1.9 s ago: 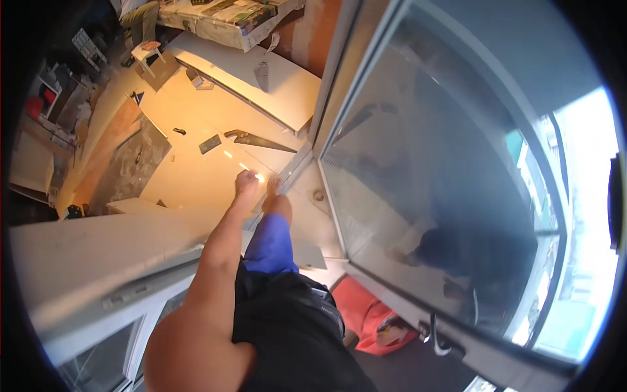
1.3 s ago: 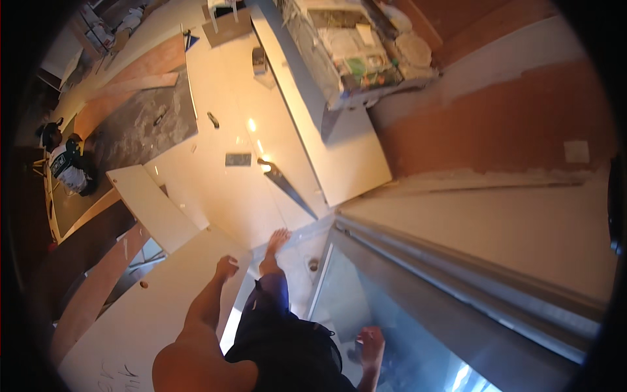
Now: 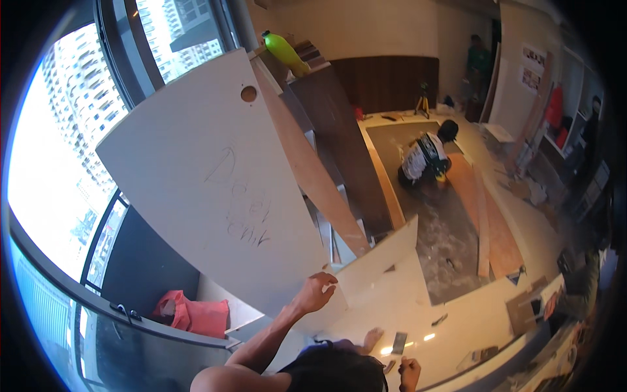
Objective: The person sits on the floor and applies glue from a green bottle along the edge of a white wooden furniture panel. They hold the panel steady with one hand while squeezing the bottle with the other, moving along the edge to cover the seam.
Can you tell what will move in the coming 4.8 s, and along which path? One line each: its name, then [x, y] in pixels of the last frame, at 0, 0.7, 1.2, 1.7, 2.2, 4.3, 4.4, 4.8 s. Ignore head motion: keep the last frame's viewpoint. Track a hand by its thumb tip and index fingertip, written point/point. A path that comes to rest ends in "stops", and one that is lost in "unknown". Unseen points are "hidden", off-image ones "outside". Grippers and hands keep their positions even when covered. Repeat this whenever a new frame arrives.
lime-green plastic glue bottle with black cap: [286, 54] [286, 54] [286, 54] [286, 54] [286, 54] [394, 213] [392, 214] [358, 207]
white wooden door panel with handwriting: [233, 191] [241, 200] [250, 205] stops
left hand: [333, 286]/[335, 280] [231, 90]/[197, 65] [262, 82]/[212, 61] [176, 90]/[133, 84] [83, 144]/[66, 144] [253, 158]/[240, 160] [243, 153]/[229, 155] [169, 262]/[159, 288]
right hand: [405, 358]/[403, 364] [450, 293]/[449, 298] [453, 162]/[453, 164] [453, 100]/[454, 102] [449, 275]/[450, 275] [403, 231]/[388, 226] [402, 231]/[387, 226] [362, 230]/[340, 218]

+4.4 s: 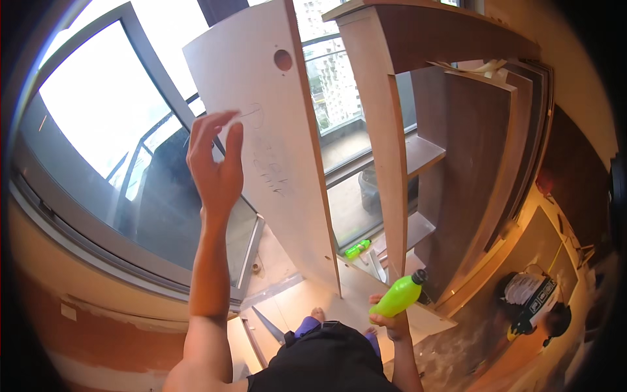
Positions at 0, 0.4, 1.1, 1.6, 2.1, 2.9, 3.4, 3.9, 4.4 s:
lime-green plastic glue bottle with black cap: [399, 296] [382, 255] [358, 253] [343, 271] [358, 303] [429, 341] [442, 355] [454, 372] [432, 386]
white wooden door panel with handwriting: [272, 162] [272, 162] [286, 183] [264, 194] [276, 230] [344, 337] [373, 347] [403, 356] [387, 355]
left hand: [229, 125]/[225, 118] [209, 143]/[204, 149] [227, 152]/[242, 150] [206, 170]/[221, 156] [193, 177]/[215, 155] [248, 266]/[281, 257] [305, 285]/[320, 282] [336, 294]/[352, 293] [334, 300]/[339, 312]
right hand: [373, 316]/[378, 296] [349, 273]/[359, 242] [328, 252]/[339, 244] [313, 264]/[329, 258] [321, 296]/[335, 285] [379, 362]/[418, 345] [405, 374]/[437, 361] [428, 381]/[456, 369] [408, 381]/[430, 374]

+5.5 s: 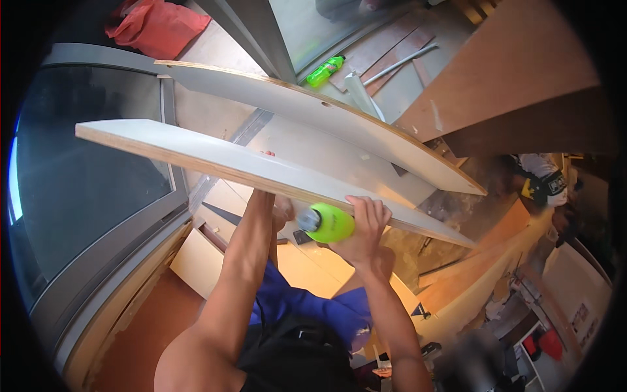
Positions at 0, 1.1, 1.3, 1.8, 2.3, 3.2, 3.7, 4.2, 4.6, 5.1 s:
lime-green plastic glue bottle with black cap: [328, 222] [288, 132] [289, 132] [290, 128] [297, 112] [300, 107] [302, 105] [289, 112] [280, 115] [322, 145]
white wooden door panel with handwriting: [289, 176] [301, 142] [303, 136] [305, 137] [310, 131] [308, 130] [309, 129] [322, 147] [347, 158] [352, 165]
left hand: [254, 178]/[265, 171] [262, 122]/[271, 120] [263, 121]/[273, 119] [264, 122]/[275, 122] [262, 122]/[275, 122] [264, 126]/[275, 126] [262, 125]/[271, 125] [254, 107]/[262, 100] [251, 100]/[249, 87] [233, 101]/[225, 89]
right hand: [328, 224]/[348, 199] [293, 153]/[303, 142] [292, 152]/[302, 142] [293, 149]/[303, 140] [298, 137]/[308, 127] [303, 131]/[312, 121] [301, 130]/[310, 120] [294, 136]/[306, 121] [286, 140]/[295, 126] [328, 169]/[337, 155]

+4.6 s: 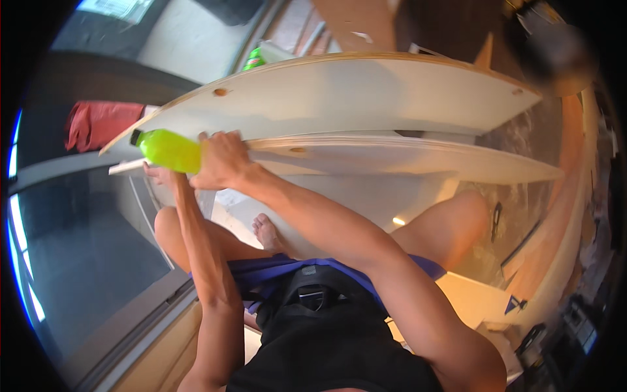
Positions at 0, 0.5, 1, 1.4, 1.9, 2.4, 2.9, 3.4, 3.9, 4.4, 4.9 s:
lime-green plastic glue bottle with black cap: [170, 151] [221, 156] [245, 137] [269, 148] [280, 145] [261, 139] [245, 193] [266, 228] [403, 193] [519, 233] [567, 292]
white wooden door panel with handwriting: [318, 157] [340, 163] [291, 165] [253, 171] [272, 161] [310, 170] [352, 188] [362, 185] [389, 189] [427, 187] [423, 189]
left hand: [165, 151]/[165, 139] [167, 162]/[157, 154] [190, 153]/[187, 152] [225, 131]/[218, 127] [267, 146]/[264, 137] [261, 170]/[255, 153] [252, 188]/[256, 172] [252, 189]/[251, 171] [250, 196]/[252, 175] [368, 196]/[353, 179] [374, 193]/[359, 179]
right hand: [195, 177]/[206, 153] [257, 188]/[269, 159] [264, 171]/[277, 148] [278, 181]/[279, 153] [288, 180]/[292, 152] [272, 187]/[286, 164] [267, 219]/[275, 185] [286, 238]/[298, 190] [392, 224]/[440, 189] [489, 233]/[503, 226] [551, 328]/[555, 320]

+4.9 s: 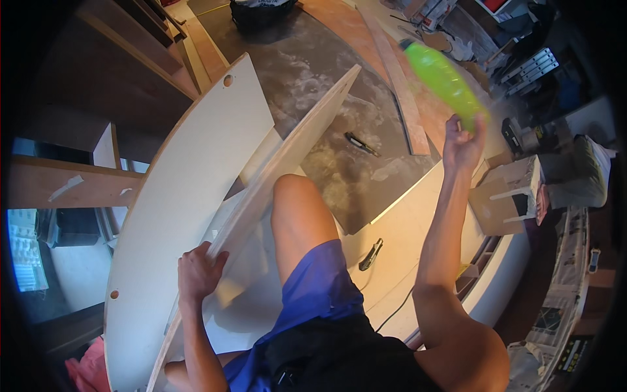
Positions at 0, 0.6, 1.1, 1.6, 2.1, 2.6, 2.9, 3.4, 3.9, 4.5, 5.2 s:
lime-green plastic glue bottle with black cap: [444, 83] [369, 68] [338, 74] [338, 76] [357, 57] [378, 39] [385, 42] [378, 40] [372, 41] [383, 38] [383, 38]
right hand: [477, 115]/[473, 106] [398, 47]/[397, 39] [329, 65]/[341, 57] [319, 100]/[319, 82] [337, 60]/[344, 60] [361, 49]/[371, 40] [365, 50]/[375, 43] [363, 48]/[374, 41] [358, 47]/[369, 41] [364, 46]/[375, 39] [367, 46]/[381, 43]

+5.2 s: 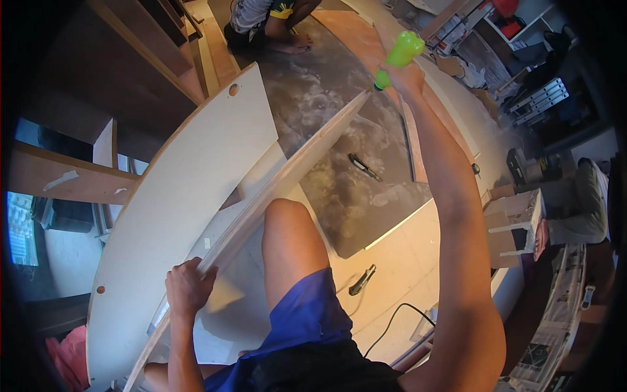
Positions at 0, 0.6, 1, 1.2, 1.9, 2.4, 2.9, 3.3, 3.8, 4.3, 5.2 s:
lime-green plastic glue bottle with black cap: [398, 60] [388, 66] [387, 62] [389, 62] [400, 62] [381, 64] [376, 66] [347, 83] [363, 78] [364, 76] [398, 56]
white wooden door panel with handwriting: [245, 222] [244, 220] [244, 221] [249, 219] [255, 213] [246, 218] [245, 214] [242, 216] [243, 215] [244, 217] [242, 221]
right hand: [381, 67]/[395, 65] [374, 71]/[383, 63] [368, 75]/[374, 62] [367, 75]/[373, 62] [370, 74]/[380, 59] [363, 79]/[370, 67] [358, 78]/[367, 68] [338, 93]/[344, 80] [344, 94]/[350, 79] [343, 92]/[348, 76] [377, 64]/[390, 56]

